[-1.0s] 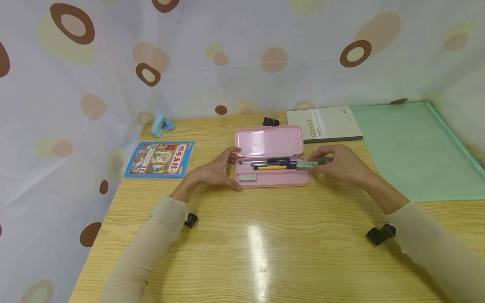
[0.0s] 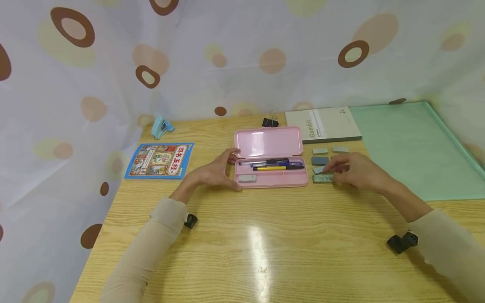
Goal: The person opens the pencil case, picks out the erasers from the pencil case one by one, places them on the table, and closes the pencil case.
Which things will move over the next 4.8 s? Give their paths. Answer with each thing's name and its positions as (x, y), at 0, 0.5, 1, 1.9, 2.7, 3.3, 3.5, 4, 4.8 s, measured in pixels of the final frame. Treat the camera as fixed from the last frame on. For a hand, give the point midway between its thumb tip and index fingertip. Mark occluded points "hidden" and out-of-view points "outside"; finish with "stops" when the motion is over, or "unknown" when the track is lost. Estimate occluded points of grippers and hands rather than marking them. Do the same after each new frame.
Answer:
white eraser: (247, 178) (247, 178) (247, 178) (246, 180) (247, 180) (292, 167) (311, 164) (346, 175) (348, 177)
right hand: (330, 174) (305, 169) (266, 181) (258, 181) (258, 177) (300, 163) (320, 160) (354, 170) (355, 171)

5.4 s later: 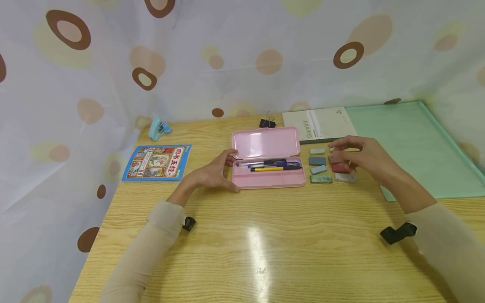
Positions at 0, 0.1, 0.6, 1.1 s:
right hand: (333, 150) (330, 146) (305, 130) (300, 123)

